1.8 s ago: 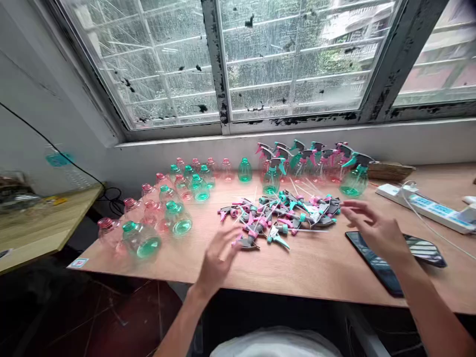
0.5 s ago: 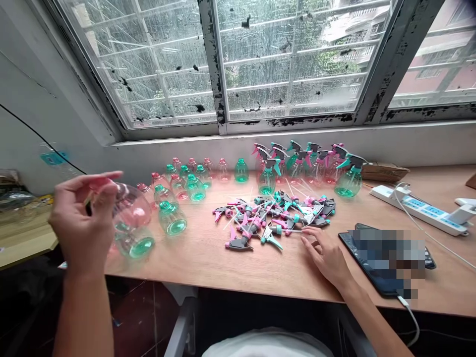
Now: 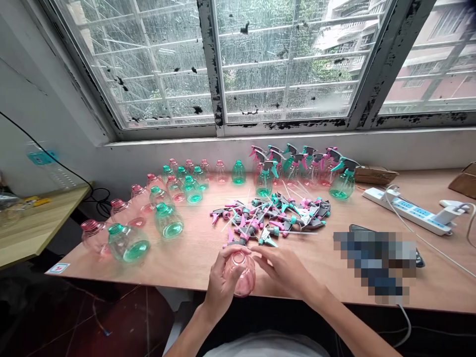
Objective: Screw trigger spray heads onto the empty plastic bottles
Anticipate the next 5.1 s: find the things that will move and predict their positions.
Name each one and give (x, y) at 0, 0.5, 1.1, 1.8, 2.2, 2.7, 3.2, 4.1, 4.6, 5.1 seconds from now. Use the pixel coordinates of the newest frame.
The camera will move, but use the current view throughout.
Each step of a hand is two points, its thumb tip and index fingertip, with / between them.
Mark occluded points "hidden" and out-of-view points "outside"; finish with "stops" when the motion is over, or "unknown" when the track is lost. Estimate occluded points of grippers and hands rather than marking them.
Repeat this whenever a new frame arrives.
clear pink plastic bottle: (241, 273) (249, 265) (251, 258) (252, 260) (262, 259) (261, 259) (259, 258) (265, 260) (270, 254) (269, 255)
pink and grey trigger spray head: (237, 242) (264, 228) (310, 202) (279, 236) (308, 250) (306, 253) (306, 257) (313, 260) (314, 250) (312, 254)
left hand: (241, 263)/(241, 251) (261, 290)/(246, 241) (262, 277)/(242, 236) (263, 281)/(249, 242) (257, 275)/(249, 240) (258, 281)/(243, 236) (253, 276)/(242, 234) (249, 272)/(239, 233) (263, 278)/(247, 230) (260, 272)/(244, 230)
right hand: (257, 256)/(250, 254) (256, 248)/(253, 253) (309, 220)/(317, 225) (286, 247)/(296, 255) (296, 258)/(297, 266) (294, 258)/(291, 266) (289, 263)/(282, 252) (292, 259)/(286, 251) (294, 254)/(291, 248) (290, 260)/(290, 254)

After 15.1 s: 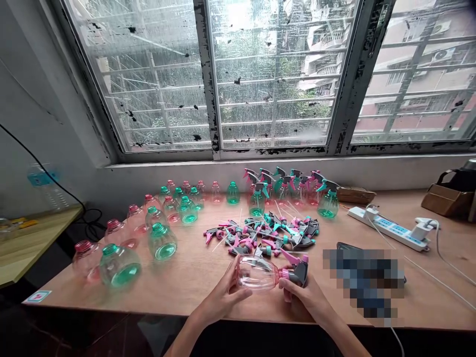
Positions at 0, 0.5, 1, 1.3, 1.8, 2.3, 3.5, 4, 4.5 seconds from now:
right hand: (280, 277)/(279, 275) (281, 276)/(280, 274) (281, 276)/(281, 276) (281, 276)/(281, 278) (280, 277)/(280, 277) (281, 276)/(283, 285) (278, 281)/(279, 276) stops

